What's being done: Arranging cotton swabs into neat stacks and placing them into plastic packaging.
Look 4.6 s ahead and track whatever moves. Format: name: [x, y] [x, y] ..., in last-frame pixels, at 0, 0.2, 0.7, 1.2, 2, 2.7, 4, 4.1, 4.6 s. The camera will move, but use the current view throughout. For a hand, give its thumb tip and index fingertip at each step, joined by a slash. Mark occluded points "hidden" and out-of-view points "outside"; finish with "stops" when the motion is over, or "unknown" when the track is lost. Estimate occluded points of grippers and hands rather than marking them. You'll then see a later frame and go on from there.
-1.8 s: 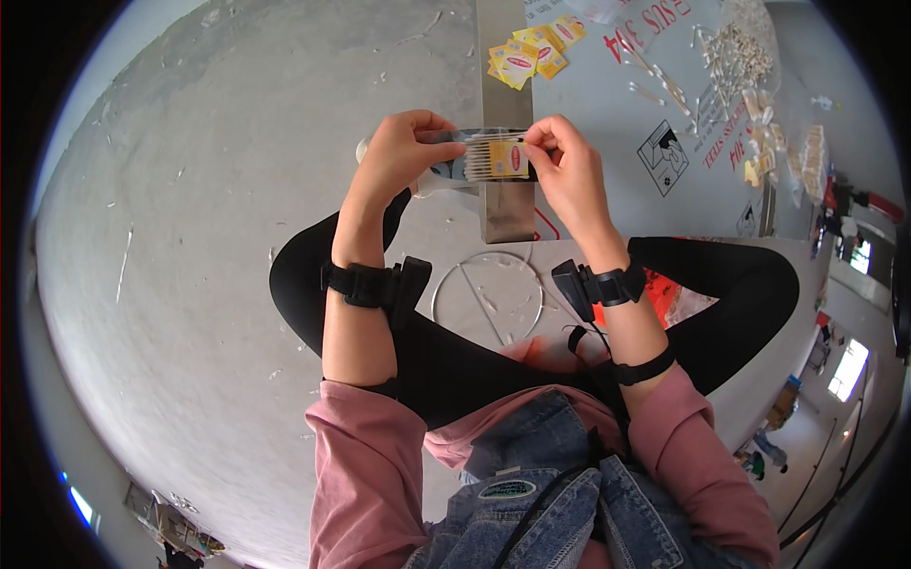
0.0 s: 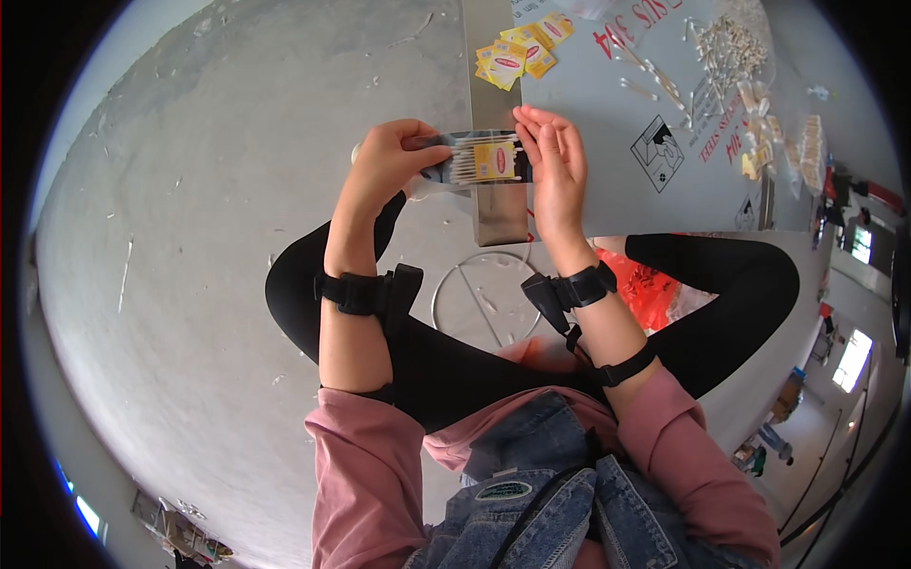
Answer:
small bunch of cotton swabs: [651, 77] [651, 77] [651, 77] [651, 77] [640, 79] [613, 125] [624, 131] [627, 129] [622, 137]
single cotton swab: hidden hidden hidden hidden hidden hidden [692, 110] [684, 109] [662, 115]
left hand: [439, 150]/[436, 145] [444, 148]/[438, 140] [440, 147]/[436, 143] [490, 112]/[473, 79] [596, 146]/[610, 127] [590, 141]/[602, 114] [626, 188]/[610, 116] [634, 174]/[613, 104] [623, 197]/[608, 121]
right hand: [549, 122]/[531, 112] [552, 126]/[532, 110] [551, 135]/[526, 113] [840, 326]/[847, 281] [628, 108]/[629, 96] [630, 141]/[631, 132] [688, 115]/[692, 105] [689, 121]/[692, 113] [675, 128]/[679, 125]

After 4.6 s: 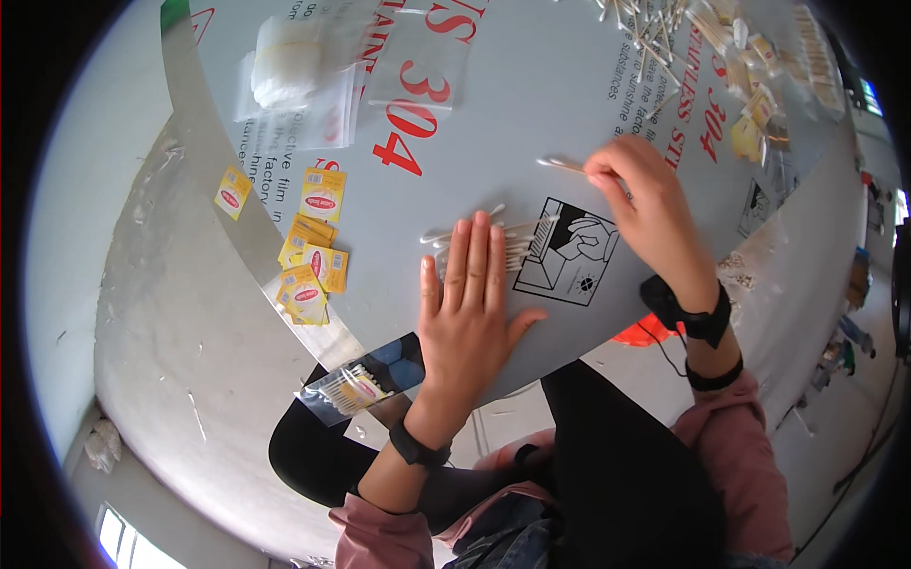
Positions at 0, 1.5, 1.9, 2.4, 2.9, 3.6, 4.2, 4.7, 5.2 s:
small bunch of cotton swabs: [512, 245] [476, 244] [474, 244] [488, 266] [482, 268] [503, 262] stops
left hand: [545, 313]/[488, 228] [413, 238]/[397, 185] [417, 226]/[410, 153] [515, 304]/[440, 247] [439, 315]/[370, 251] [523, 306]/[472, 249] unknown
right hand: [597, 177]/[600, 174] [492, 199]/[477, 191] [526, 223]/[500, 204] [543, 225]/[522, 187] [594, 239]/[522, 164] [568, 259]/[557, 246] [548, 266]/[550, 265] [544, 257]/[544, 253] [542, 257]/[536, 248]

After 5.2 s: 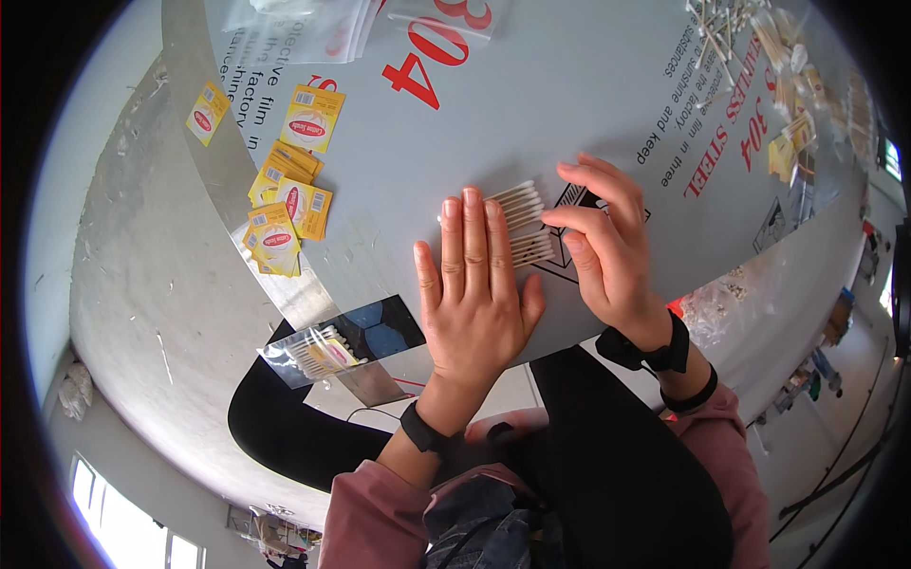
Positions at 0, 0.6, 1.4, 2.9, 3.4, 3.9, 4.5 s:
small bunch of cotton swabs: [517, 225] [517, 226] [518, 233] [471, 306] [491, 315] [475, 298] [479, 297]
left hand: [528, 270]/[481, 201] [525, 270]/[481, 201] [505, 265]/[483, 194] [410, 321]/[371, 215] [418, 317]/[382, 209] [417, 323]/[387, 215] [312, 353]/[249, 305]
right hand: [561, 229]/[556, 217] [551, 226]/[546, 201] [560, 199]/[561, 163] [479, 205]/[517, 147] [648, 196]/[658, 140] [496, 213]/[498, 160] [511, 217]/[480, 171]

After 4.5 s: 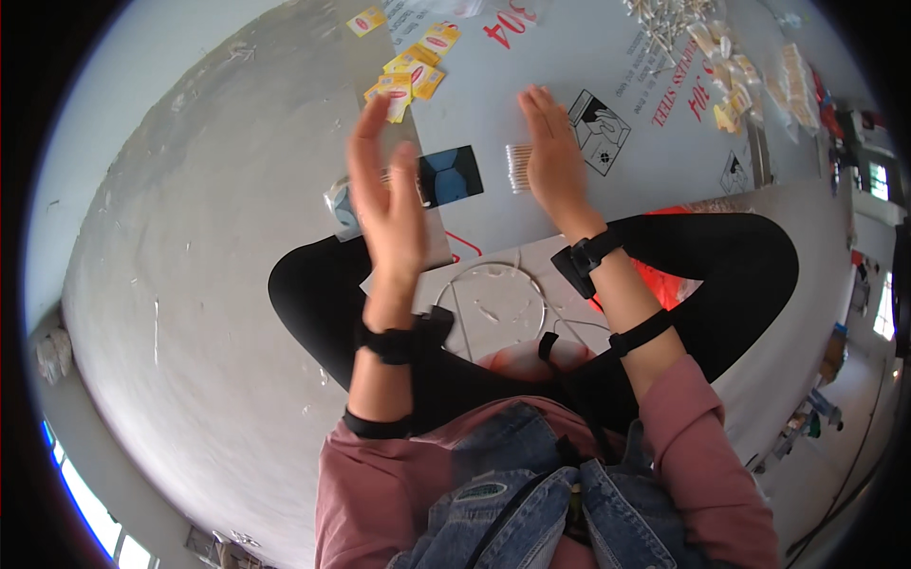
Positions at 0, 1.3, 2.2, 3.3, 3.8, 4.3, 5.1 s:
clear plastic swab bag with yellow label: [346, 202] [418, 186] [419, 186] [417, 189] [407, 186] [379, 199] [379, 199]
small bunch of cotton swabs: [521, 168] hidden [415, 187] [422, 188] [415, 188] hidden hidden
loose handful of cotton swabs: hidden hidden hidden hidden hidden [682, 9] outside
left hand: [407, 147]/[380, 97] [383, 147]/[386, 180] [385, 146]/[387, 177] [375, 147]/[374, 180] [363, 147]/[368, 181] [484, 170]/[479, 150] [516, 208]/[517, 193]

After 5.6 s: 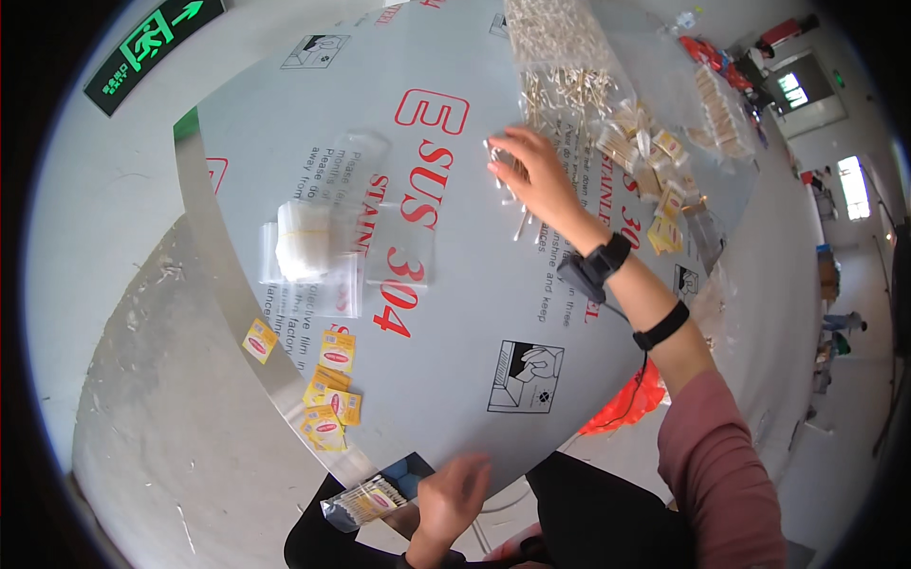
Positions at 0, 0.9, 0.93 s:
loose handful of cotton swabs: [514, 182] [502, 282] [501, 281]
left hand: [486, 470]/[483, 458] [506, 348]/[482, 323] [508, 344]/[486, 319]
right hand: [490, 169]/[490, 141] [549, 327]/[552, 299] [544, 325]/[548, 299]

